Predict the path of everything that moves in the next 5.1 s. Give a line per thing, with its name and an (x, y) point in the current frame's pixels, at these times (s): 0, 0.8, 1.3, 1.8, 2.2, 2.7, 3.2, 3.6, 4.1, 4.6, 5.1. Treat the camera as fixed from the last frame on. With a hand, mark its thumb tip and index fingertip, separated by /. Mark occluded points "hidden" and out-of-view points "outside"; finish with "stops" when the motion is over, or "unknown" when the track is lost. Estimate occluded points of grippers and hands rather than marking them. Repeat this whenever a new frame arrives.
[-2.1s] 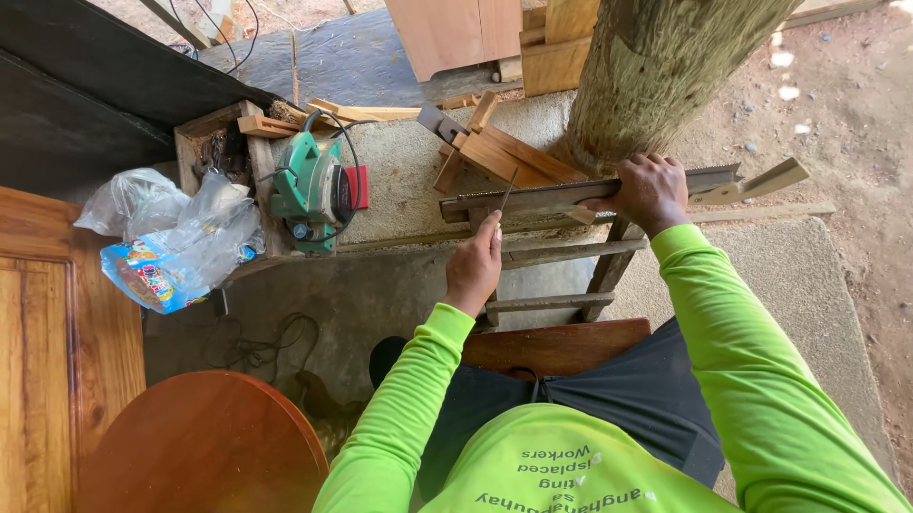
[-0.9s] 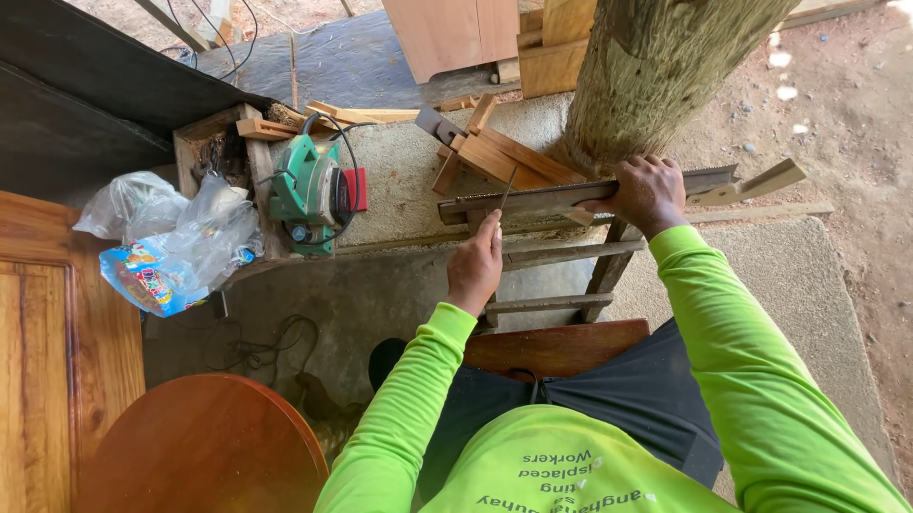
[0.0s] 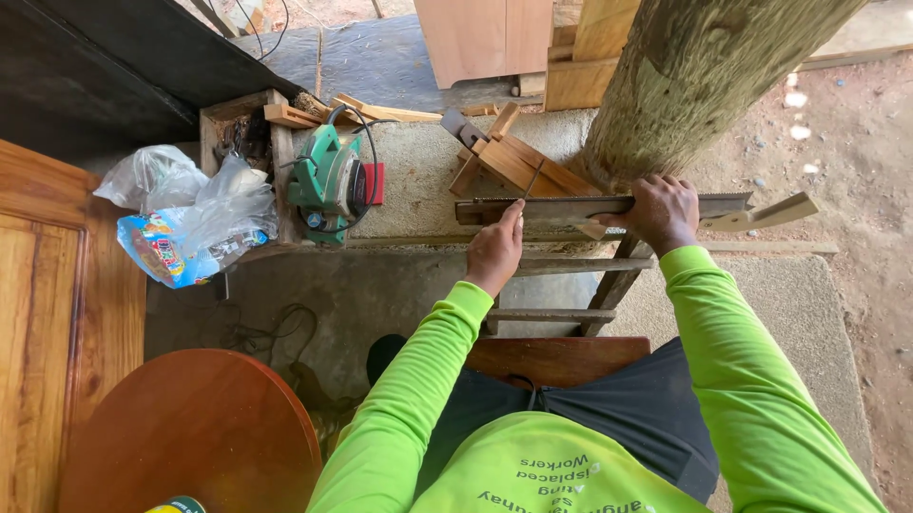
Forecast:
thin metal hand file: (528, 190) (531, 183) (515, 203) (512, 217) (531, 183) (524, 200) (529, 181) (527, 189) (517, 213) (522, 193) (514, 217)
left hand: (521, 221)/(521, 199) (521, 218)/(521, 196) (506, 238)/(506, 216) (502, 254)/(502, 230) (522, 215)/(521, 195) (516, 233)/(514, 212) (521, 213)/(520, 193) (519, 224)/(518, 203) (508, 251)/(506, 227) (515, 227)/(514, 205) (505, 255)/(503, 229)

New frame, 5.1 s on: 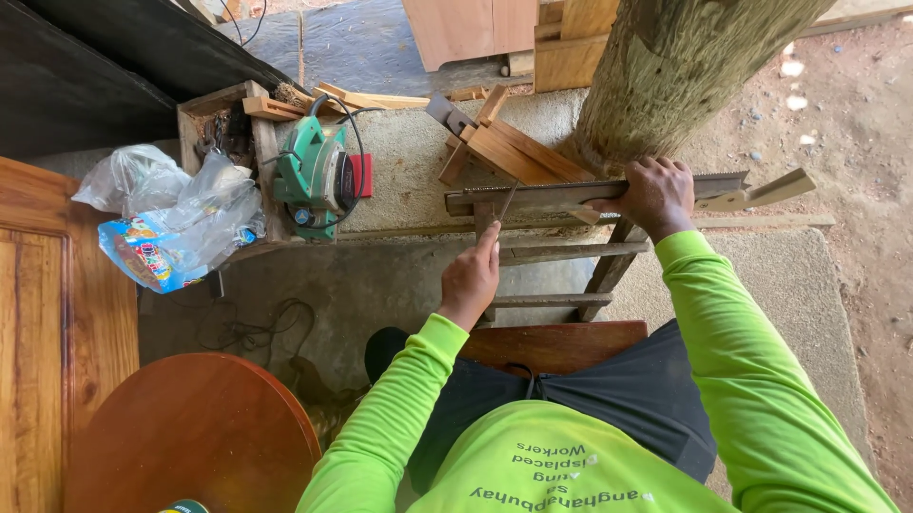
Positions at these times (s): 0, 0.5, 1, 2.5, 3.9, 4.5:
thin metal hand file: (505, 208) (512, 182) (510, 199) (524, 157) (516, 188) (521, 179)
left hand: (497, 247)/(495, 221) (505, 215)/(504, 191) (502, 238)/(500, 213) (517, 192)/(516, 171) (510, 223)/(506, 199) (513, 213)/(510, 191)

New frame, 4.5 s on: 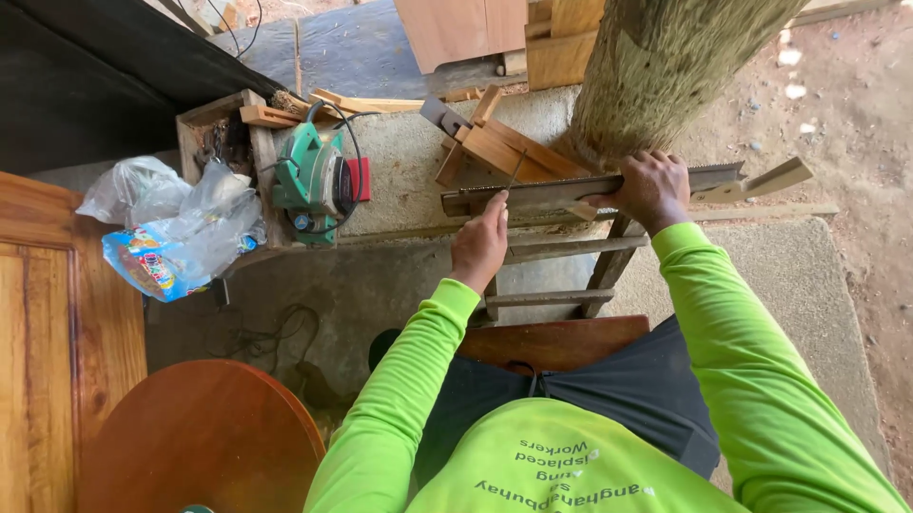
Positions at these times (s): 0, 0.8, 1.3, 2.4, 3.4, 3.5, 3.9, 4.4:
thin metal hand file: (512, 178) (502, 199) (507, 183) (506, 187) (509, 173) (506, 185) (513, 170) (501, 184)
left hand: (505, 212)/(502, 191) (495, 237)/(492, 214) (502, 217)/(499, 196) (502, 220)/(498, 200) (506, 208)/(504, 188) (499, 225)/(496, 202) (507, 202)/(507, 182) (496, 222)/(492, 198)
right hand: (581, 207)/(622, 176) (581, 207)/(622, 180) (582, 205)/(622, 179) (580, 206)/(623, 178) (577, 195)/(611, 152) (580, 195)/(608, 151) (580, 206)/(612, 163) (583, 203)/(623, 177)

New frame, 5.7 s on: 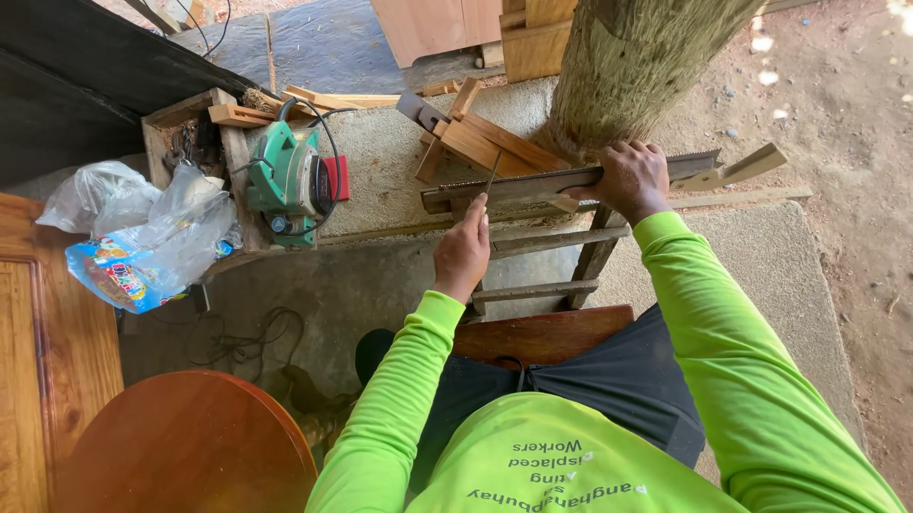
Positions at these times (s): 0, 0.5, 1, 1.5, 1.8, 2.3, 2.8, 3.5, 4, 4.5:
left hand: (486, 218)/(482, 194) (488, 200)/(485, 179) (486, 219)/(482, 197) (487, 211)/(484, 189) (487, 214)/(483, 191) (487, 199)/(485, 180) (486, 210)/(483, 188) (485, 207)/(481, 182) (479, 232)/(475, 207) (477, 213)/(474, 192)

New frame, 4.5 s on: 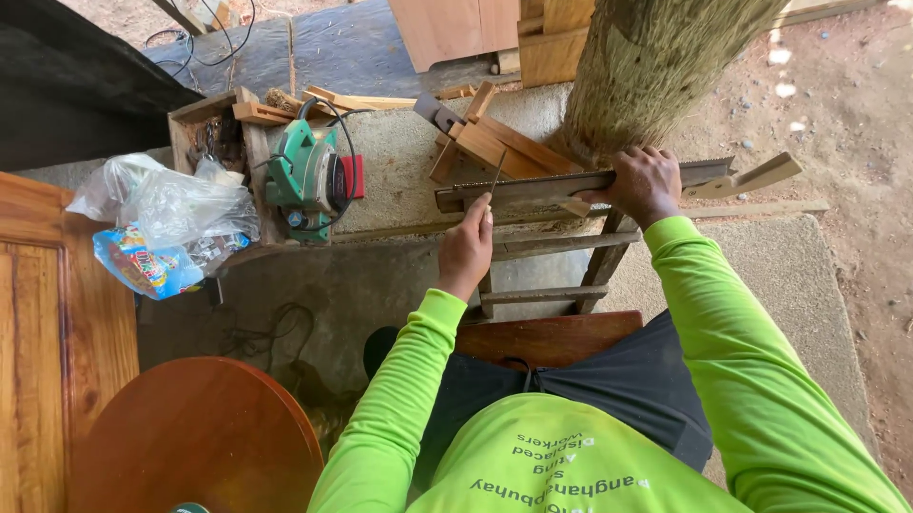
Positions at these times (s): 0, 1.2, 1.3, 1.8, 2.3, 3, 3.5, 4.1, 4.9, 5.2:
thin metal hand file: (495, 180) (508, 173) (506, 177) (514, 164) (508, 178) (499, 201) (508, 173) (506, 185) (505, 188) (500, 198)
left hand: (490, 213)/(487, 193) (500, 208)/(498, 186) (497, 213)/(495, 190) (505, 194)/(504, 175) (501, 214)/(498, 192) (491, 240)/(489, 215) (503, 205)/(501, 184) (500, 222)/(497, 198) (500, 225)/(495, 201) (494, 239)/(490, 214)

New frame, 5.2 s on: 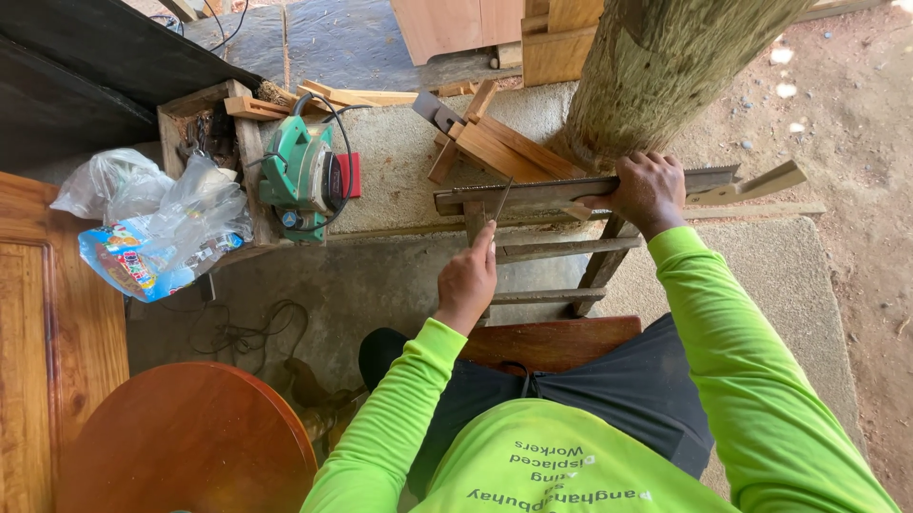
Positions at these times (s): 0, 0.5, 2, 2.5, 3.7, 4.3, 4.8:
thin metal hand file: (501, 205) (513, 178) (511, 176) (514, 178) (503, 200) (505, 209) (510, 188)
left hand: (494, 247)/(490, 222) (506, 215)/(504, 192) (506, 214)/(501, 189) (507, 216)/(503, 191) (498, 238)/(496, 212) (497, 240)/(485, 247) (503, 214)/(493, 226)

